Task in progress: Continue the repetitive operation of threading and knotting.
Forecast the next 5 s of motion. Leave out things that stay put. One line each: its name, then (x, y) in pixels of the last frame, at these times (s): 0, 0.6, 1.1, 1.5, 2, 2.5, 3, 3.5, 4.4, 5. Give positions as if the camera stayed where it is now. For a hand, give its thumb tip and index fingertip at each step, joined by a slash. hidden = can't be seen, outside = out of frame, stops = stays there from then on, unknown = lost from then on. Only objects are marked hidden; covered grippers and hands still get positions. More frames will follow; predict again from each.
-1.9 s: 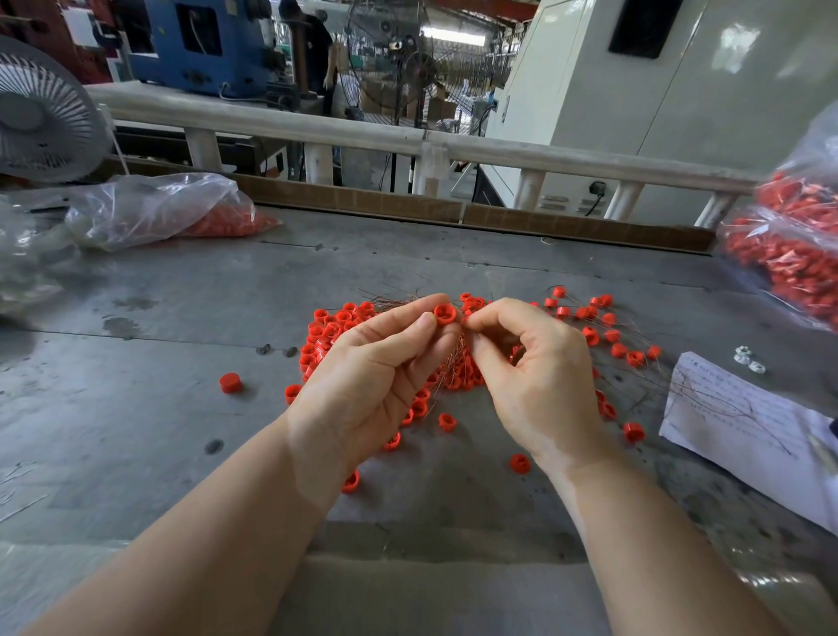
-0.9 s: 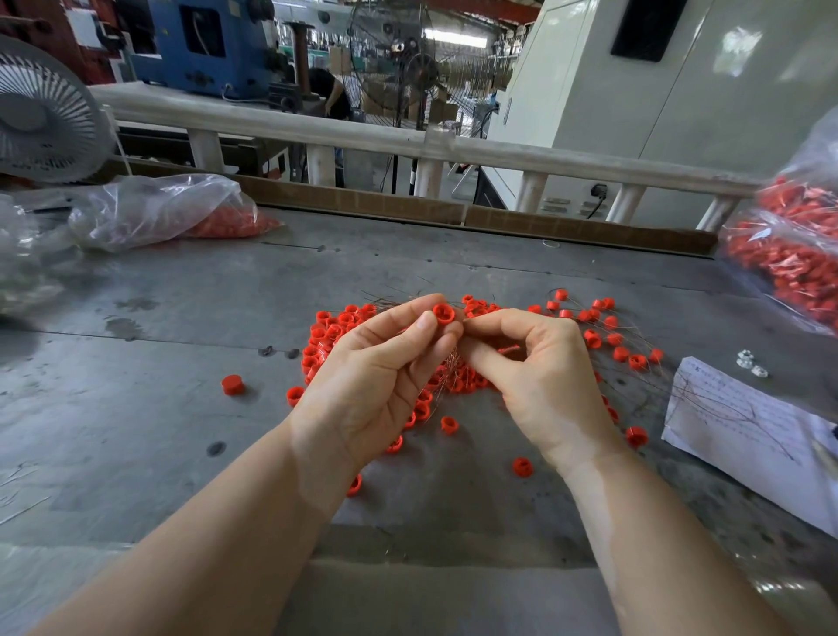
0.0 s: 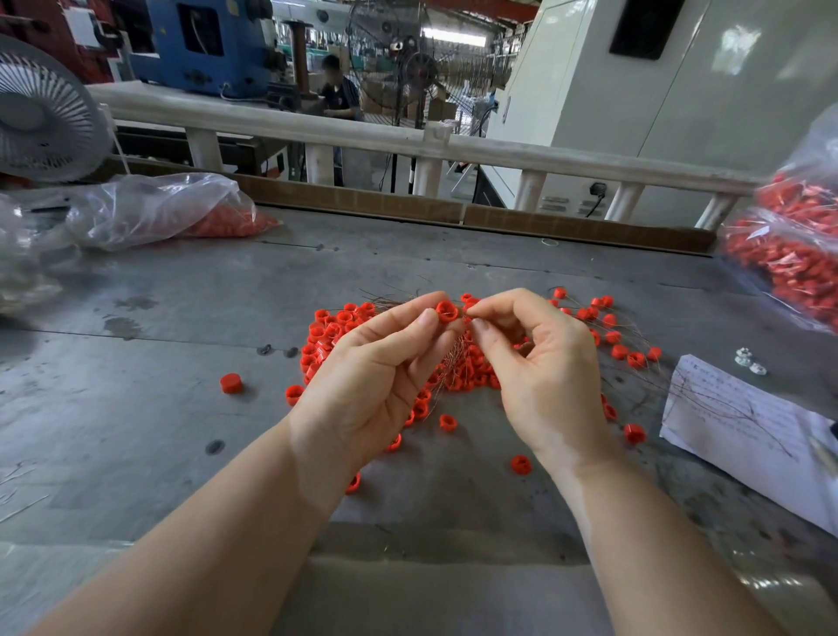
red plastic cap: (446, 311) (451, 314) (453, 315) (447, 312) (451, 310) (449, 311) (443, 316) (440, 345) (441, 344) (446, 335)
thin brown string: (462, 324) (467, 323) (469, 323) (465, 322) (467, 322) (467, 321) (461, 332) (455, 355) (457, 356) (462, 344)
left hand: (434, 320)/(455, 300) (438, 324)/(460, 303) (440, 330)/(462, 303) (436, 327)/(455, 299) (440, 324)/(463, 301) (439, 315)/(461, 303) (437, 324)/(459, 307) (436, 347)/(449, 332) (441, 347)/(451, 332) (442, 343)/(451, 321)
right hand: (470, 316)/(460, 316) (472, 320)/(460, 321) (472, 321)/(461, 317) (474, 321)/(459, 311) (470, 321)/(465, 320) (472, 326)/(462, 327) (463, 337)/(453, 338) (459, 362)/(442, 362) (460, 361)/(444, 358) (465, 350)/(445, 347)

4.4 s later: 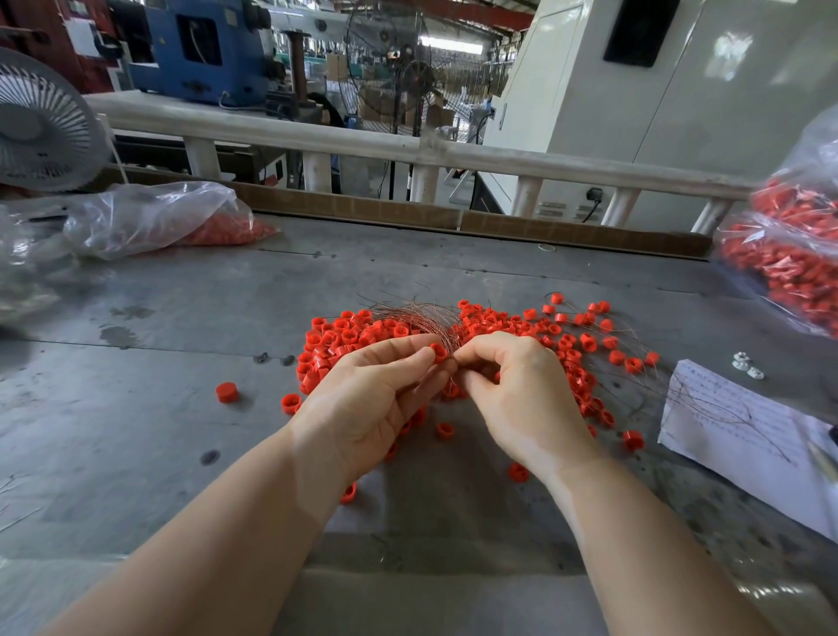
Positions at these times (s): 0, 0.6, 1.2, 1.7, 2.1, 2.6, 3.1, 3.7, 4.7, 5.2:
red plastic cap: (437, 351) (442, 342) (442, 330) (441, 327) (443, 329) (448, 334) (442, 326) (441, 327) (445, 330) (442, 348)
thin brown string: (453, 363) (458, 351) (461, 343) (454, 355) (454, 356) (460, 355) (454, 353) (454, 348) (458, 348) (455, 363)
left hand: (437, 354)/(447, 339) (438, 351)/(447, 329) (435, 338)/(452, 320) (435, 336)/(453, 315) (436, 339)/(455, 313) (445, 347)/(462, 320) (435, 337)/(452, 315) (436, 334)/(453, 315) (435, 345)/(454, 319) (435, 350)/(449, 336)
right hand: (456, 368)/(441, 365) (462, 357)/(442, 354) (454, 350)/(450, 333) (448, 353)/(440, 345) (448, 350)/(439, 345) (445, 353)/(434, 353) (448, 349)/(442, 337) (459, 343)/(447, 341) (464, 345)/(449, 346) (461, 366)/(443, 362)

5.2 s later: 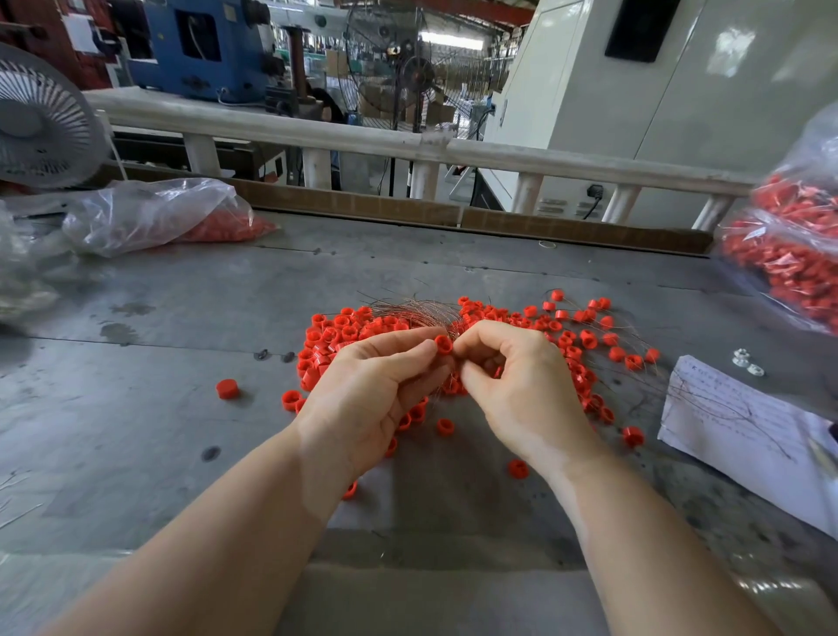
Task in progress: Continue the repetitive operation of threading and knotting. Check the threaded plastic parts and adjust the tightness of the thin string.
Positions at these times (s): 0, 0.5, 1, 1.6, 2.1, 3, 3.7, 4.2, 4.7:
red plastic cap: (443, 345) (443, 345) (442, 346) (442, 347) (443, 347) (443, 346) (447, 336) (454, 330) (451, 326)
thin brown string: (456, 359) (455, 361) (455, 362) (454, 361) (454, 360) (456, 362) (461, 346) (476, 339) (465, 342)
left hand: (435, 347)/(450, 333) (435, 348)/(452, 334) (435, 348)/(452, 334) (435, 349)/(451, 335) (437, 350)/(453, 336) (438, 349)/(452, 335) (439, 351)/(461, 323) (451, 347)/(471, 322) (448, 337)/(461, 318)
right hand: (462, 363)/(444, 358) (461, 365)/(443, 359) (460, 364)/(442, 360) (461, 364)/(444, 362) (461, 364)/(444, 362) (462, 364)/(444, 358) (455, 342)/(446, 347) (454, 348)/(479, 322) (444, 349)/(463, 340)

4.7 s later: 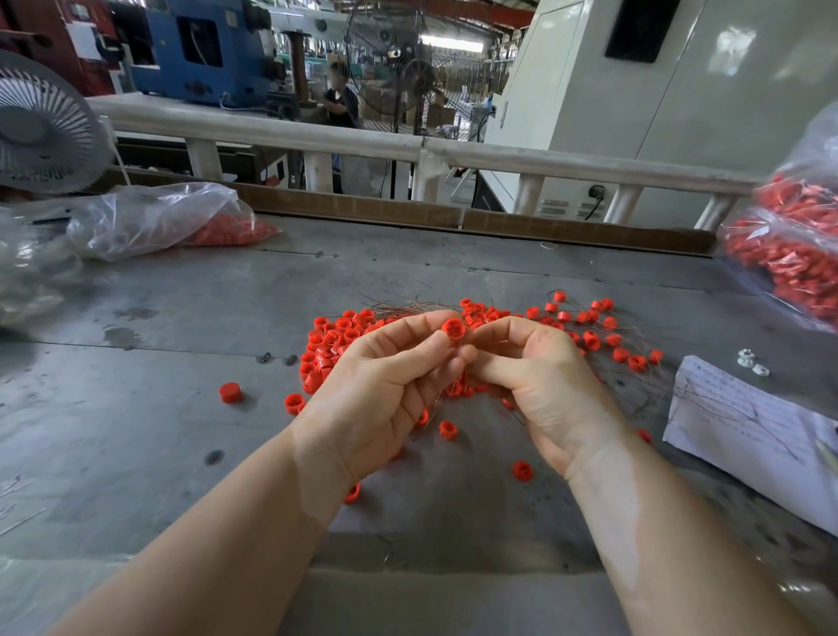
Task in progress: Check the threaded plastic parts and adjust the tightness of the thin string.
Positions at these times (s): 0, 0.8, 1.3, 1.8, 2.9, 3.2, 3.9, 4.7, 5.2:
left hand: (450, 339)/(464, 320) (446, 345)/(459, 322) (444, 348)/(457, 323) (443, 343)/(456, 324) (439, 336)/(454, 318) (435, 336)/(453, 316) (432, 330)/(453, 315) (431, 327)/(452, 309) (432, 327)/(454, 306)
right hand: (446, 351)/(465, 342) (449, 338)/(444, 316) (448, 337)/(440, 319) (452, 336)/(437, 315) (457, 335)/(451, 334) (457, 336)/(450, 335) (454, 338)/(447, 338) (454, 335)/(446, 330) (450, 337)/(452, 338)

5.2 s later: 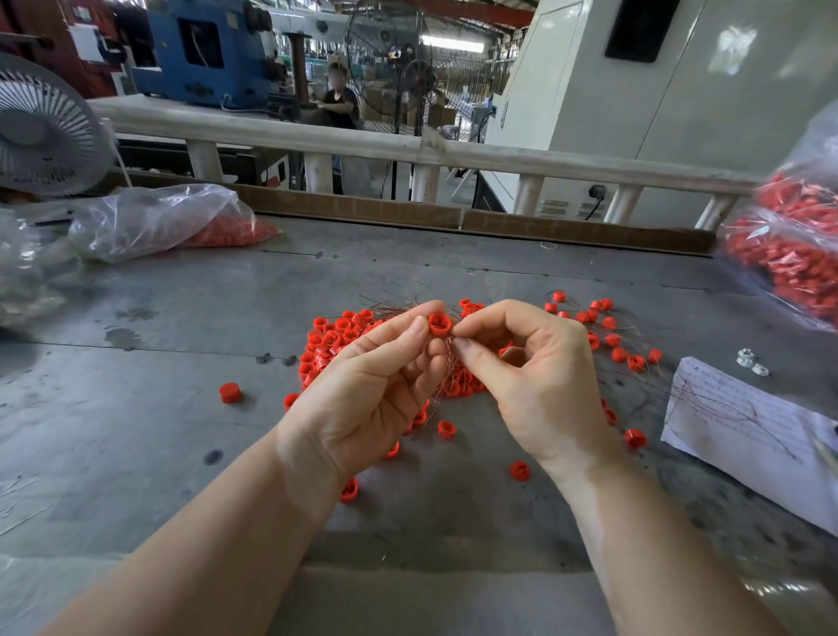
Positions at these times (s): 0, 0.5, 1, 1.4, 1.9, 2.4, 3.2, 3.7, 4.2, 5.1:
thin brown string: (450, 345) (458, 341) (463, 337) (461, 337) (467, 333) (462, 338) (454, 342) (456, 341) (455, 347) (465, 342)
left hand: (430, 327)/(451, 306) (434, 332)/(454, 309) (438, 337)/(461, 307) (435, 333)/(458, 307) (437, 335)/(460, 306) (438, 336)/(457, 311) (427, 326)/(451, 315) (433, 334)/(455, 321) (438, 342)/(456, 327) (439, 340)/(463, 316)
right hand: (448, 337)/(449, 338) (449, 338)/(454, 337) (447, 336)/(463, 332) (450, 334)/(462, 332) (457, 328)/(468, 321) (445, 342)/(456, 333) (443, 346)/(444, 327) (450, 334)/(446, 333) (450, 332)/(446, 338) (459, 335)/(467, 328)

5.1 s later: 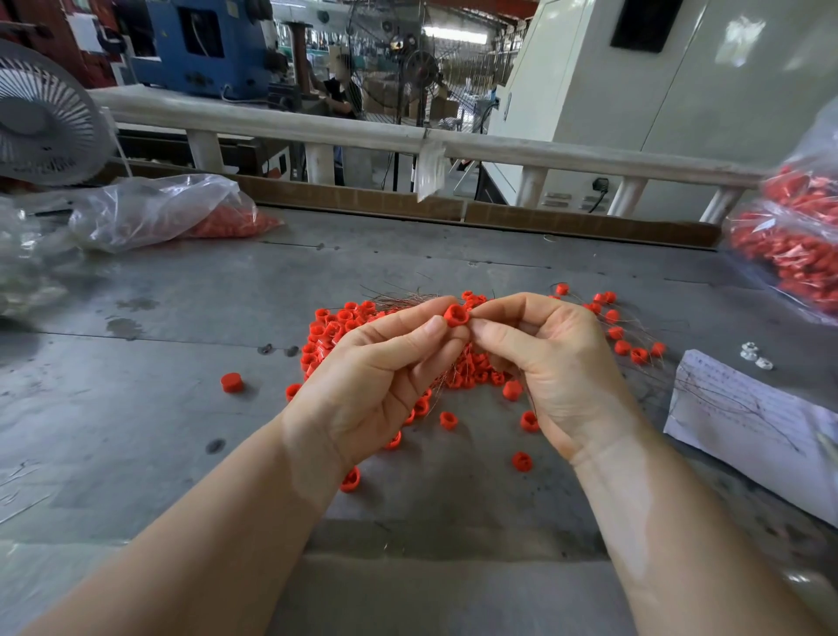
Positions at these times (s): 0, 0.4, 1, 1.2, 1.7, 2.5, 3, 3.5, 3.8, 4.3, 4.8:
red plastic cap: (456, 315) (451, 315) (451, 313) (448, 314) (447, 312) (445, 312) (440, 313) (432, 321) (441, 320) (447, 324) (451, 315)
thin brown string: (469, 332) (465, 331) (466, 330) (463, 330) (465, 339) (461, 352) (444, 369) (442, 366) (439, 375) stops
left hand: (442, 330)/(467, 306) (440, 327)/(462, 307) (439, 326)/(461, 303) (437, 323)/(459, 303) (437, 319)/(462, 306) (436, 319)/(458, 302) (432, 320)/(452, 306) (424, 324)/(438, 313) (430, 322)/(445, 311) (439, 326)/(452, 315) (442, 323)/(465, 308)
right hand: (462, 325)/(471, 318) (459, 324)/(460, 319) (459, 322)/(459, 317) (457, 323)/(459, 316) (456, 328)/(460, 317) (457, 336)/(461, 345) (426, 364)/(426, 363) (507, 338)/(502, 340) (493, 367)/(498, 378) (480, 364)/(483, 360) (487, 310)/(489, 300)

